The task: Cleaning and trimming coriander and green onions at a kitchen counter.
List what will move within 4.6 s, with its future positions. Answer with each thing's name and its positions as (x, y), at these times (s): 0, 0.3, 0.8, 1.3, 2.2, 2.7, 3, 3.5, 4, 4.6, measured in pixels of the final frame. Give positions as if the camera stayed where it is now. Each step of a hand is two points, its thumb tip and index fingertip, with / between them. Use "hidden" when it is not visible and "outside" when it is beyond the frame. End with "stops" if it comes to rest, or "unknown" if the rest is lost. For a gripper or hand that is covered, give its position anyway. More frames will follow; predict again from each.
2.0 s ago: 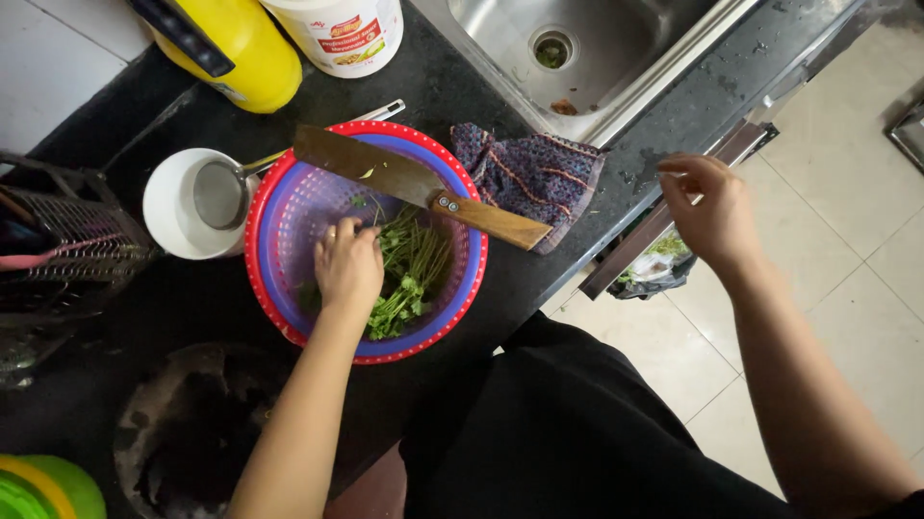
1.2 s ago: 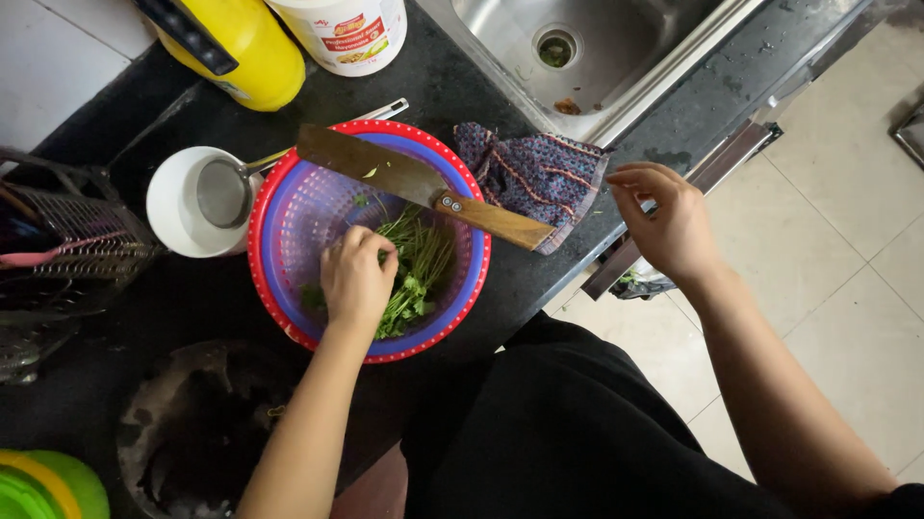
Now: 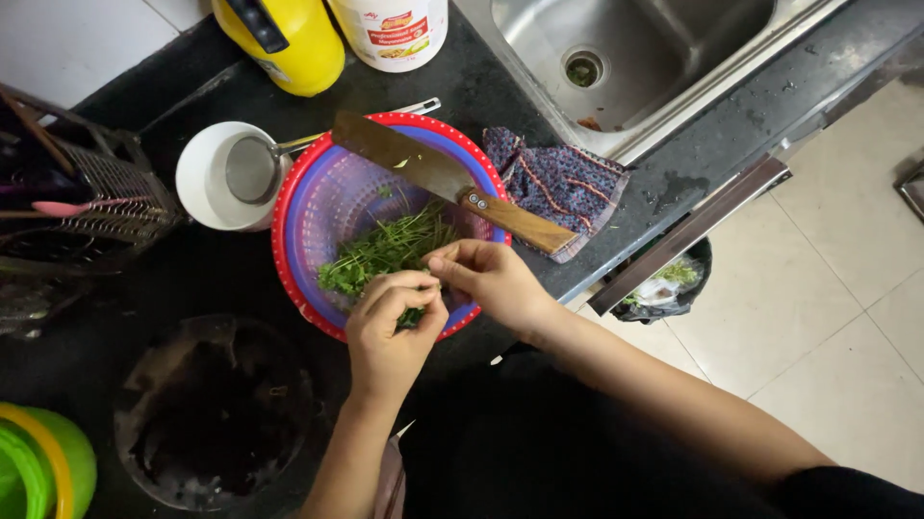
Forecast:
large knife with wooden handle: (448, 180) (448, 180) (448, 180) (448, 180) (426, 180) (436, 180) stops
bunch of coriander: (387, 257) (387, 257) (387, 257) (392, 253) (384, 243) (387, 255) (388, 246) (370, 254) (347, 255) (249, 251)
left hand: (435, 291)/(436, 299) (419, 292)/(415, 286) (463, 301)/(466, 274) (399, 296)/(354, 228) (396, 277)/(389, 259) (418, 276)/(401, 249) (383, 249)/(373, 244) (355, 242)/(352, 253) (318, 254)/(337, 256) (200, 235)/(213, 220)
right hand: (431, 264)/(429, 267) (446, 267)/(446, 261) (506, 275)/(503, 288) (746, 219)/(746, 225) (497, 238)/(499, 206) (503, 243)/(495, 208) (450, 249)/(436, 242) (382, 263)/(379, 256) (425, 252)/(406, 218) (396, 295)/(390, 286)

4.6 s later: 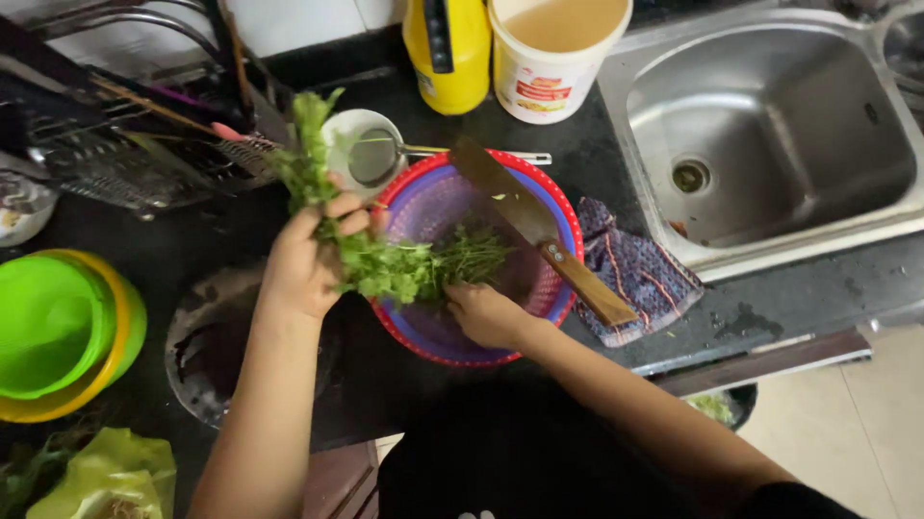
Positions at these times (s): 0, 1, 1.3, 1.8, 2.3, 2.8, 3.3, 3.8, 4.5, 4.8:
bunch of coriander: (339, 216) outside (102, 284) stops
yellow plastic bag of scraps: (104, 479) (104, 479) (104, 479) outside outside outside outside outside outside outside
left hand: (331, 189)/(346, 181) outside outside outside/(49, 517) outside outside outside outside (78, 475)/(44, 465) (106, 500)/(68, 472)
right hand: (449, 306)/(446, 296) (334, 366)/(326, 348) (252, 414)/(257, 388) (86, 485)/(89, 463) (124, 482)/(127, 460) (112, 511)/(118, 482) outside outside (205, 444)/(205, 428) (232, 410)/(237, 396)

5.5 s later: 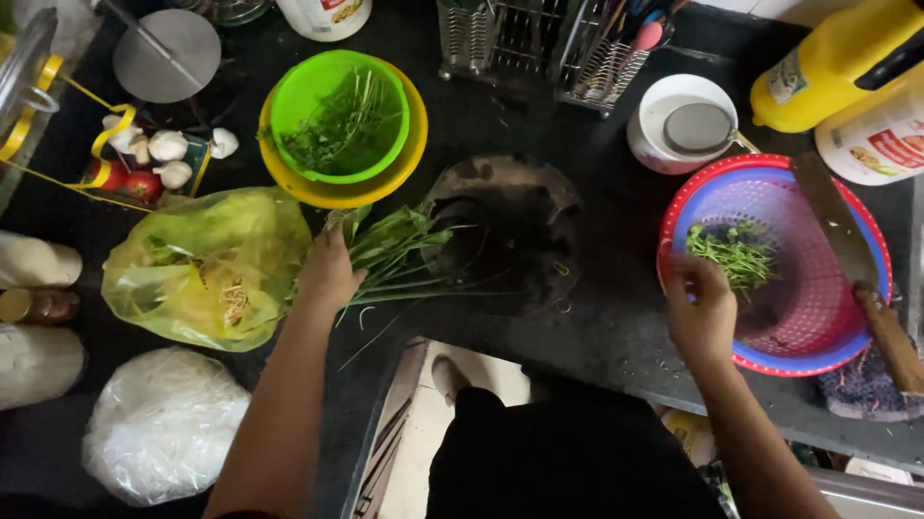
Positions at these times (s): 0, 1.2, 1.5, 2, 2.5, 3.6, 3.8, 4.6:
bunch of long-leaf coriander: (378, 239) (325, 221) (321, 224) (284, 205) (245, 197) (21, 174) (246, 214) (343, 209)
left hand: (363, 267)/(336, 223) (341, 245)/(301, 232) (331, 257)/(312, 248) (309, 228)/(307, 231) (295, 215)/(292, 226) (153, 175)/(175, 175) (292, 229)/(276, 244) (369, 206)/(387, 221)
right hand: (675, 273)/(671, 261) (539, 297)/(528, 285) (532, 307)/(523, 292) (528, 313)/(518, 300) (522, 322)/(512, 308) (499, 344)/(487, 328) (498, 345)/(489, 329) (506, 335)/(496, 321)

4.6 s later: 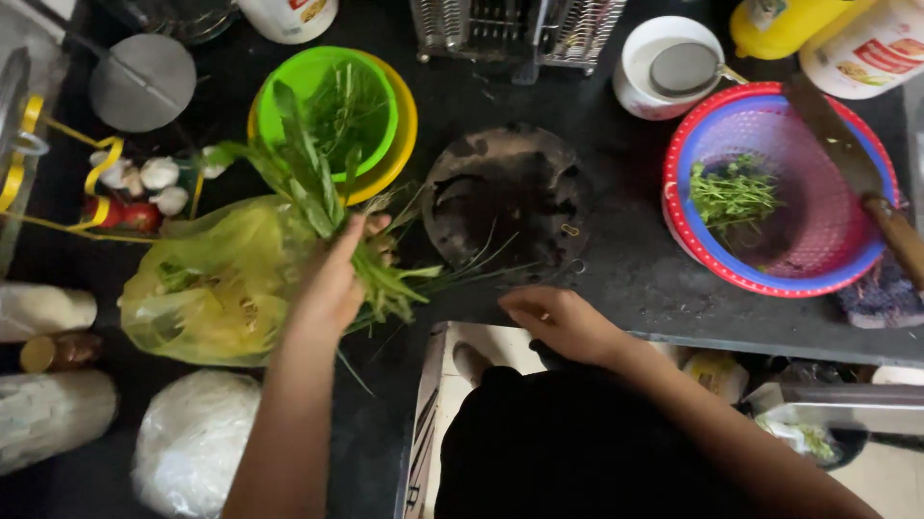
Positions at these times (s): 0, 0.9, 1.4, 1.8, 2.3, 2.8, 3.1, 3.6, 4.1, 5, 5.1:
bunch of long-leaf coriander: (329, 216) (664, 224) (907, 279) outside outside outside outside outside (478, 128) (278, 118) (289, 113)
left hand: (357, 209)/(378, 221) (669, 217)/(679, 227) (897, 271)/(904, 285) outside outside outside outside outside (486, 170)/(467, 172) (332, 77)/(339, 76) (362, 121)/(370, 120)
right hand: (516, 313)/(504, 301) (805, 282)/(796, 273) outside outside outside outside outside outside outside (751, 258)/(765, 242) (731, 242)/(742, 225)

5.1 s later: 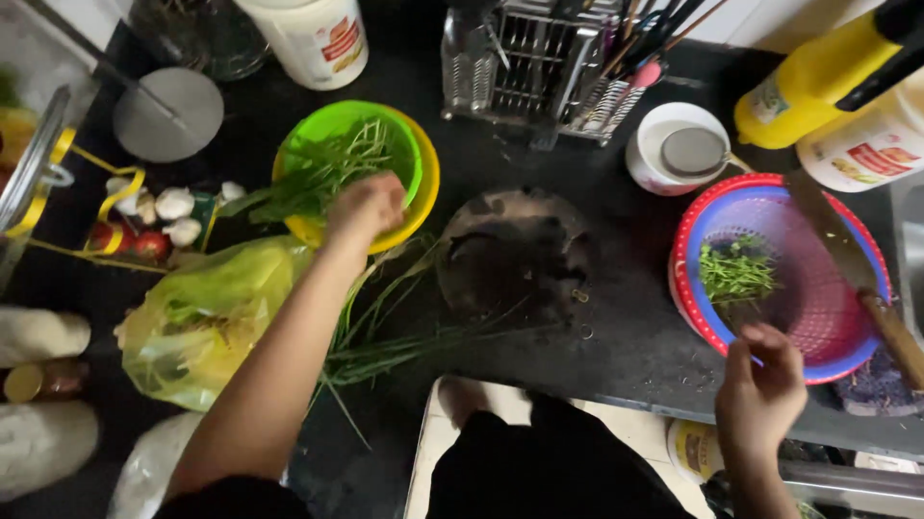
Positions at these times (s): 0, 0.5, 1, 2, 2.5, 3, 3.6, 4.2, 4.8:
large knife with wooden handle: (858, 274) (858, 274) (858, 274) (858, 274) (864, 261) (850, 255) (542, 275) (552, 293) (482, 312)
bunch of green onions: (368, 342) (368, 342) (354, 354) (358, 330) (372, 327) (367, 316) (465, 316) (458, 331) (434, 360)
left hand: (383, 191)/(390, 188) (396, 353)/(389, 359) (313, 326)/(311, 331) (367, 324)/(356, 318) (377, 284)/(370, 277) (382, 305)/(380, 285) (519, 283)/(508, 290) (528, 299)/(516, 299) (468, 323)/(464, 345)
right hand: (738, 349)/(749, 334) (640, 294)/(637, 293) (636, 305)/(632, 296) (746, 285)/(753, 262) (825, 310)/(875, 292) (834, 293)/(883, 269) (573, 315)/(551, 290) (579, 305)/(553, 279) (498, 328)/(483, 315)

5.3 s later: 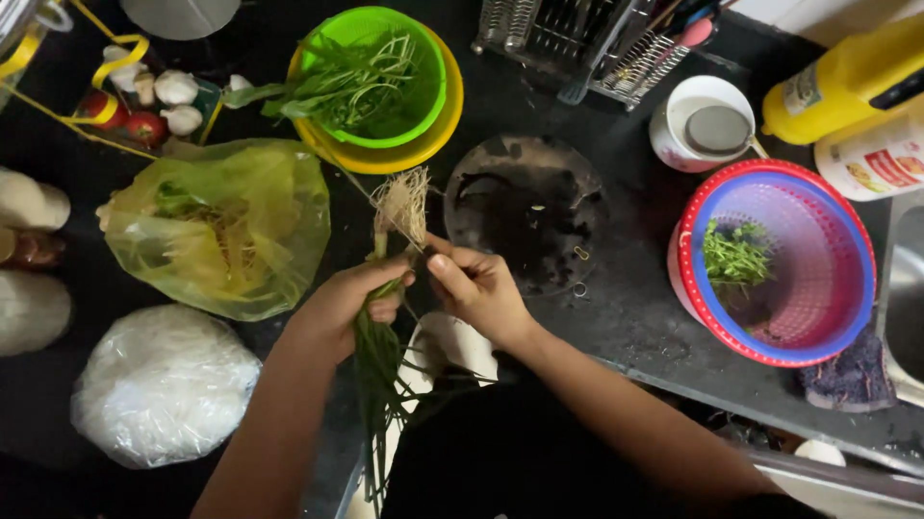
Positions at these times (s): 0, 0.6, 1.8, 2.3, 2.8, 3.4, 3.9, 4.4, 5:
large knife with wooden handle: (407, 241) (862, 421) outside outside outside outside outside outside outside
bunch of green onions: (378, 310) (685, 408) outside outside outside outside outside outside outside
left hand: (404, 258)/(403, 273) (752, 386)/(721, 394) outside outside outside outside outside outside/(875, 515) outside/(897, 503)
right hand: (434, 256)/(427, 279) (845, 453)/(823, 422) outside outside outside outside outside outside outside

